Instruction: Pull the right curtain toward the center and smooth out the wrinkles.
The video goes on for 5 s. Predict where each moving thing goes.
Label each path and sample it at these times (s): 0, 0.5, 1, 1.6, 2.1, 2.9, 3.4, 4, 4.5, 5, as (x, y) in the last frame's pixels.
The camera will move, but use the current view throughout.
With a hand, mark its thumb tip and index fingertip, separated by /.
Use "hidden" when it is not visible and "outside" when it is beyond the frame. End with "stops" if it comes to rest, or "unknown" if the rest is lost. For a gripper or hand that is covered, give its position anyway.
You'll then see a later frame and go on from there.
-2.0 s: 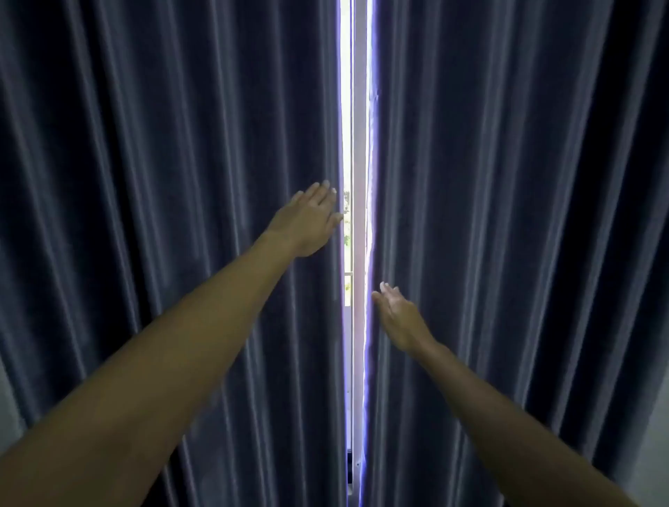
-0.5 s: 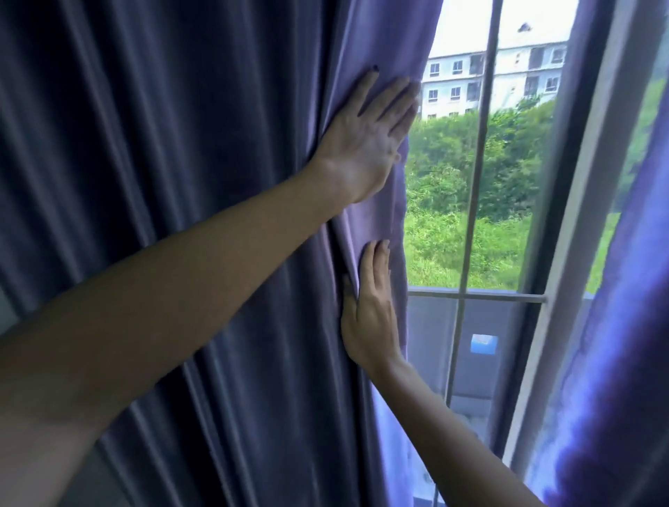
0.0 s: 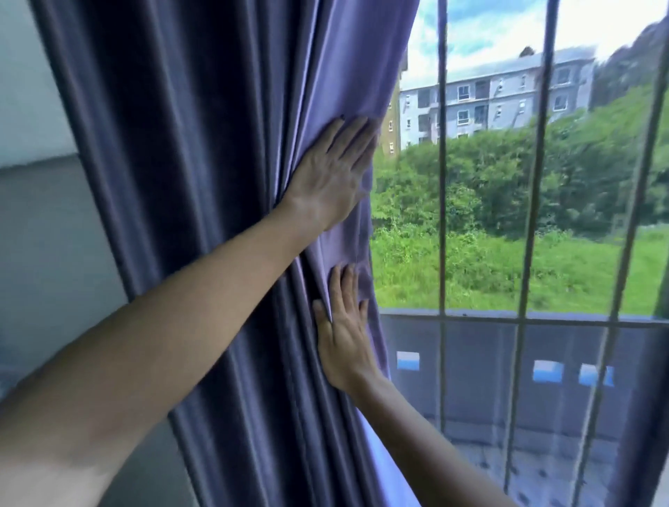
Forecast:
purple curtain: (240, 199) (187, 260) (155, 266) (198, 301) (221, 235) hidden hidden hidden hidden hidden
left hand: (373, 182)/(377, 126) (234, 191)/(232, 139) (168, 206)/(163, 156) (182, 252)/(195, 223) (316, 198)/(308, 202) outside outside outside unknown
right hand: (320, 300)/(338, 266) (191, 301)/(213, 266) (134, 315)/(155, 281) (165, 342)/(189, 305) (300, 344)/(321, 361) outside outside outside outside outside

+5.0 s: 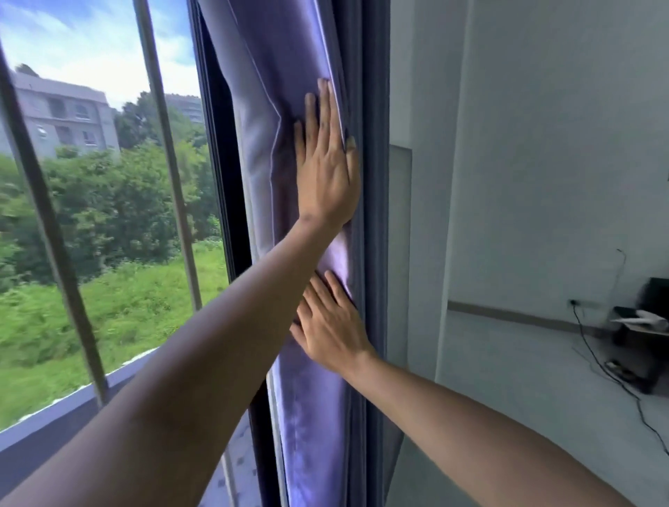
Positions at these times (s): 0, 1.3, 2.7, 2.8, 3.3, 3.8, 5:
purple curtain: (337, 246) (359, 233) (365, 347) (364, 362) (410, 343) (399, 320) (335, 330)
left hand: (341, 142)/(321, 92) (358, 161)/(346, 128) (316, 292)/(309, 289) (318, 309)/(313, 307) (316, 356)/(280, 337) (260, 395)/(254, 384) (315, 427)/(295, 407)
right hand: (294, 319)/(302, 284) (341, 295)/(339, 260) (340, 404)/(331, 411) (353, 413)/(344, 423) (403, 424)/(390, 413) (422, 411)/(408, 397) (329, 500)/(310, 499)

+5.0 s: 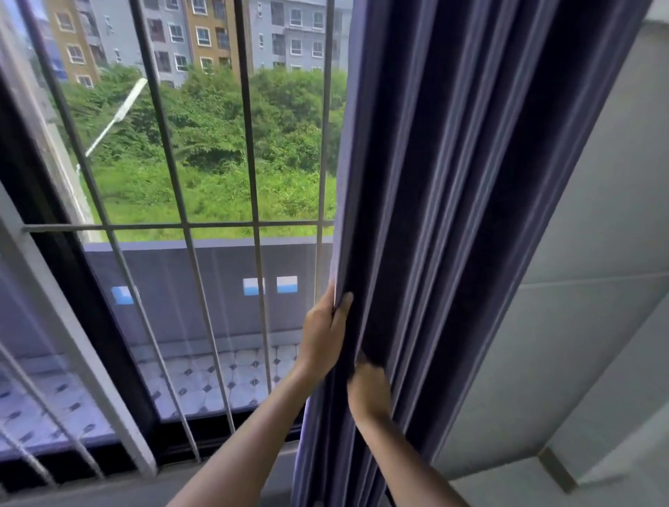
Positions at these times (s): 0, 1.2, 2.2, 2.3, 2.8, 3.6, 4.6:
purple curtain: (429, 246) (420, 259) (422, 261) (423, 262) (421, 249) (429, 237) (420, 252)
left hand: (349, 292)/(350, 275) (345, 289)/(344, 307) (356, 290)/(340, 272) (360, 293)/(339, 272) (330, 314)/(331, 265) (347, 294)/(340, 265) (345, 328)/(341, 271)
right hand: (358, 368)/(349, 359) (429, 211)/(460, 185) (341, 366)/(337, 357) (340, 364)/(333, 352) (351, 425)/(328, 401) (375, 310)/(371, 313) (357, 395)/(344, 387)

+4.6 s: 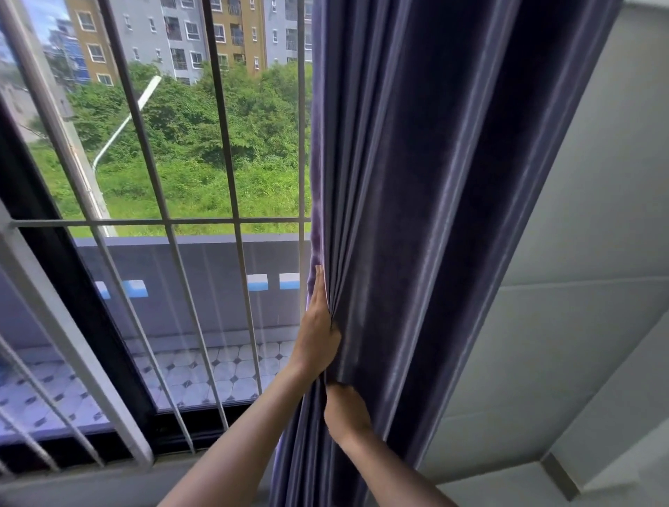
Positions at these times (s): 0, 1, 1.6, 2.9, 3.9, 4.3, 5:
purple curtain: (402, 251) (406, 255) (396, 255) (394, 244) (377, 242) (380, 243) (386, 241)
left hand: (323, 327)/(319, 269) (335, 310)/(334, 272) (363, 297)/(335, 266) (342, 320)/(346, 274) (389, 302)/(357, 271) (365, 329)/(360, 271) (360, 330)/(364, 277)
right hand: (336, 394)/(325, 386) (378, 341)/(373, 334) (352, 367)/(347, 362) (443, 263)/(444, 258) (362, 363)/(354, 367) (365, 375)/(356, 378) (383, 347)/(373, 325)

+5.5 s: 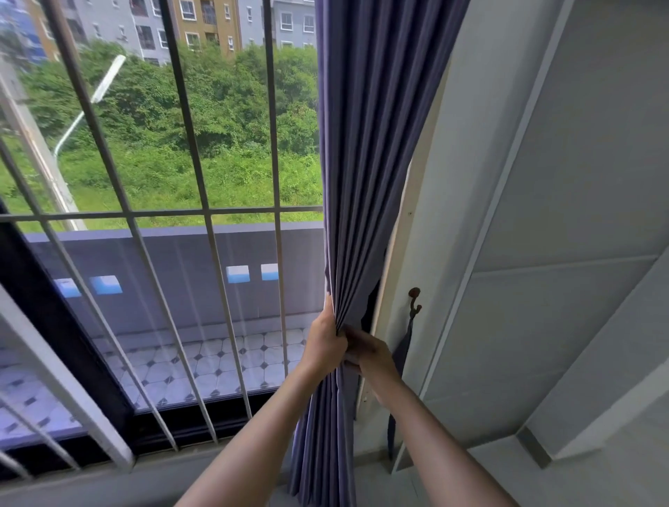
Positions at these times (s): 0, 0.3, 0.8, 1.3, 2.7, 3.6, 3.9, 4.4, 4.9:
purple curtain: (361, 230) (358, 230) (356, 229) (361, 231) (361, 252) (361, 256) (371, 238) (366, 209) (361, 237)
left hand: (333, 337)/(340, 291) (331, 340)/(345, 308) (325, 342)/(340, 298) (321, 344)/(342, 322) (337, 344)/(333, 359) (348, 350)/(343, 358) (376, 347)/(359, 328) (347, 346)/(349, 344) (361, 328)/(344, 335)
right hand: (346, 342)/(337, 328) (348, 328)/(339, 316) (350, 325)/(350, 317) (348, 332)/(343, 315) (366, 383)/(365, 364) (354, 397)/(354, 380) (351, 399)/(356, 385) (334, 386)/(352, 363) (344, 386)/(344, 376)

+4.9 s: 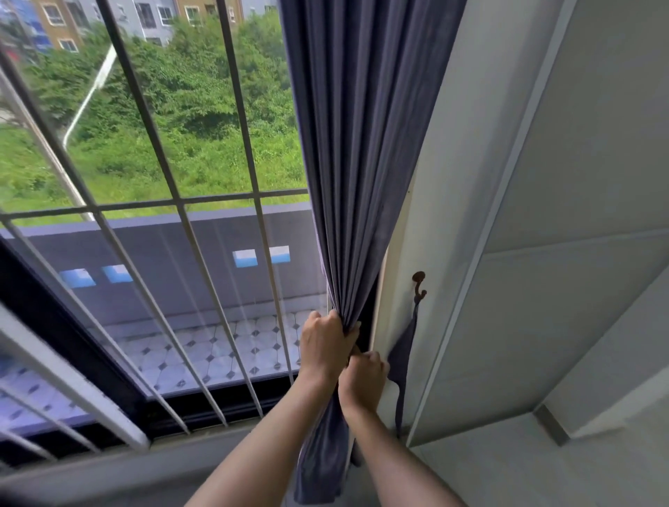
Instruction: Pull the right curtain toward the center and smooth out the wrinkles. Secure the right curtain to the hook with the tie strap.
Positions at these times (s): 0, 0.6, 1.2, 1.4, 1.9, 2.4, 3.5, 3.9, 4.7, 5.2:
purple curtain: (355, 220) (352, 233) (355, 237) (354, 228) (355, 223) (353, 234) (375, 214) (383, 207) (381, 211) (378, 212)
purple fabric tie strap: (400, 358) (400, 358) (400, 358) (400, 358) (401, 356) (393, 351) (387, 324) (389, 321) (381, 321) (379, 316)
left hand: (356, 320)/(338, 328) (353, 314)/(337, 325) (353, 318)/(339, 314) (347, 315)/(341, 324) (350, 311)/(346, 320) (357, 314)/(346, 322) (372, 311)/(363, 316) (379, 307)/(373, 312) (374, 315)/(367, 305) (375, 314)/(365, 306)
right hand: (341, 379)/(341, 369) (333, 354)/(344, 357) (341, 388)/(340, 381) (342, 366)/(346, 367) (408, 319)/(424, 304) (397, 326)/(399, 332) (358, 362)/(353, 336) (334, 361)/(338, 342) (341, 350)/(334, 342) (359, 327)/(372, 307)

